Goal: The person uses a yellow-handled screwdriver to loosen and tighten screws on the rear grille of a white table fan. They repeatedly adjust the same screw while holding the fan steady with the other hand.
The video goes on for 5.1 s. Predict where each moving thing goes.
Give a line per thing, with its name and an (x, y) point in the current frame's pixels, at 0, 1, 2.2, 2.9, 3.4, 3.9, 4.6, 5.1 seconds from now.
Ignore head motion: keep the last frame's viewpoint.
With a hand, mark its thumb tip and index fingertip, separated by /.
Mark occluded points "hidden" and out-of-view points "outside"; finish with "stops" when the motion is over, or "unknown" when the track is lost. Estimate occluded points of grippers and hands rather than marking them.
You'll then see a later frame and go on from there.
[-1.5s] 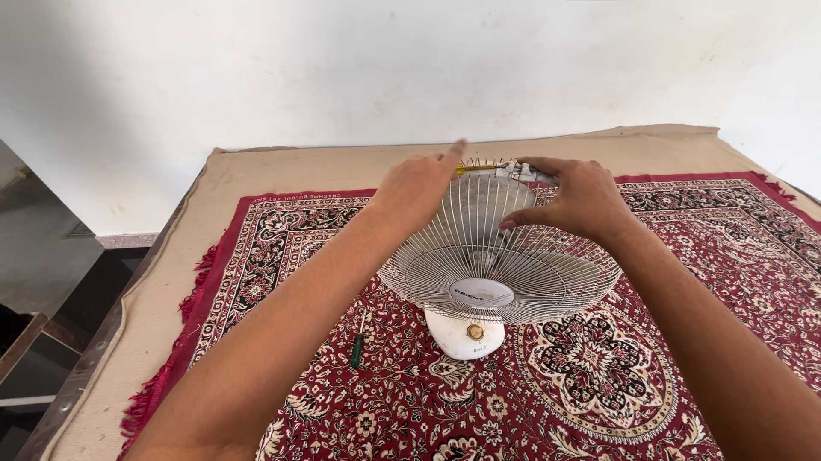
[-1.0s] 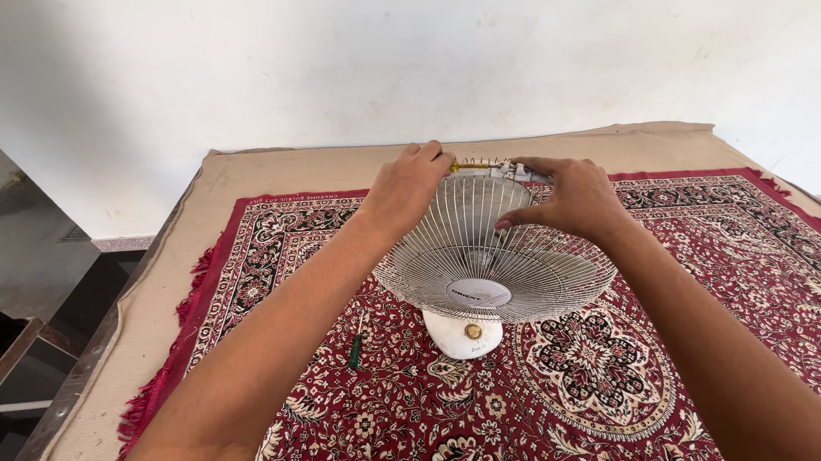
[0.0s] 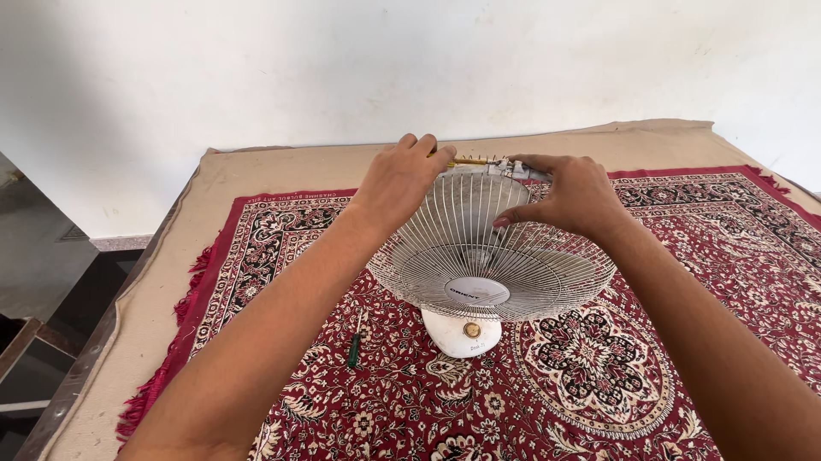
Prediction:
yellow-handled screwdriver: (454, 160) (452, 163) (448, 152) (490, 147) (493, 147) (518, 129) (546, 127) (567, 121)
left hand: (427, 170)/(444, 153) (420, 174)/(443, 151) (439, 164)/(440, 145) (498, 170)/(489, 160) (503, 169)/(496, 163) (492, 254)/(493, 156) (477, 223)/(490, 133) (483, 220)/(493, 126)
right hand: (495, 230)/(519, 164) (497, 231)/(521, 164) (496, 230)/(521, 160) (477, 189)/(475, 148) (493, 186)/(490, 152) (509, 155)/(516, 126) (542, 126)/(555, 120) (572, 106)/(580, 108)

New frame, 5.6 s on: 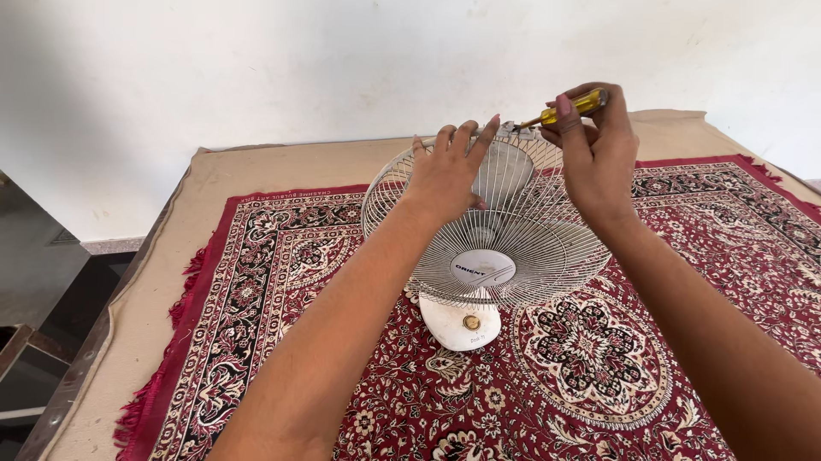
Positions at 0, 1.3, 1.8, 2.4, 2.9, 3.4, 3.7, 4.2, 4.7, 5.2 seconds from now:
yellow-handled screwdriver: (562, 111) (560, 109) (548, 117) (550, 122) (527, 125) (537, 121) (544, 113) (555, 112) (583, 107) (589, 106)
right hand: (564, 99)/(570, 97) (555, 104)/(576, 68) (537, 115)/(553, 94) (546, 114)/(566, 103) (517, 135)/(525, 108) (526, 120)/(535, 95) (535, 112)/(550, 86) (552, 101)/(570, 80) (589, 87)/(607, 72) (597, 90)/(618, 69)

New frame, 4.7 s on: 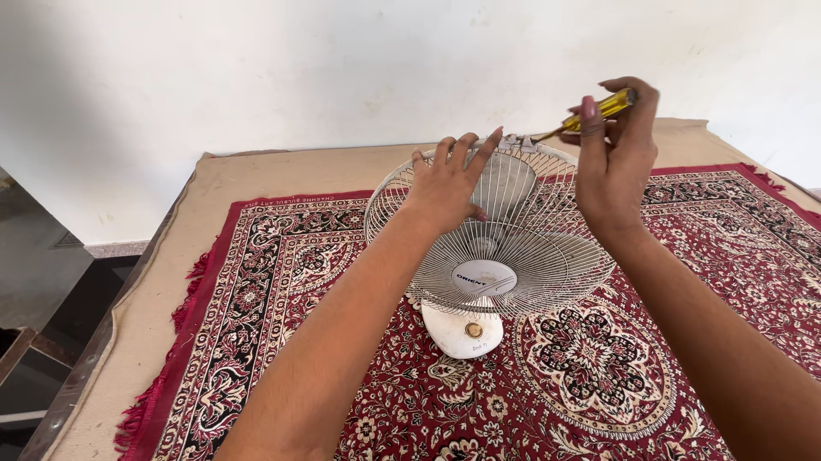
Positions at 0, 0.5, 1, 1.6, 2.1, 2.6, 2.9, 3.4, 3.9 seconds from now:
yellow-handled screwdriver: (585, 118) (591, 117) (594, 119) (598, 121) (598, 123) (608, 126) (589, 138) (577, 141) (602, 133)
left hand: (486, 222)/(499, 130) (485, 222)/(498, 131) (484, 223)/(498, 131) (483, 223)/(497, 132) (483, 223)/(496, 133) (467, 229)/(488, 137) (463, 230)/(482, 139) (451, 233)/(481, 143) (487, 245)/(482, 143)
right hand: (591, 99)/(608, 83) (599, 101)/(619, 81) (587, 106)/(630, 77) (578, 107)/(631, 86) (600, 105)/(627, 88) (617, 98)/(642, 95) (592, 117)/(616, 113) (576, 122)/(598, 116) (610, 113)/(633, 88)

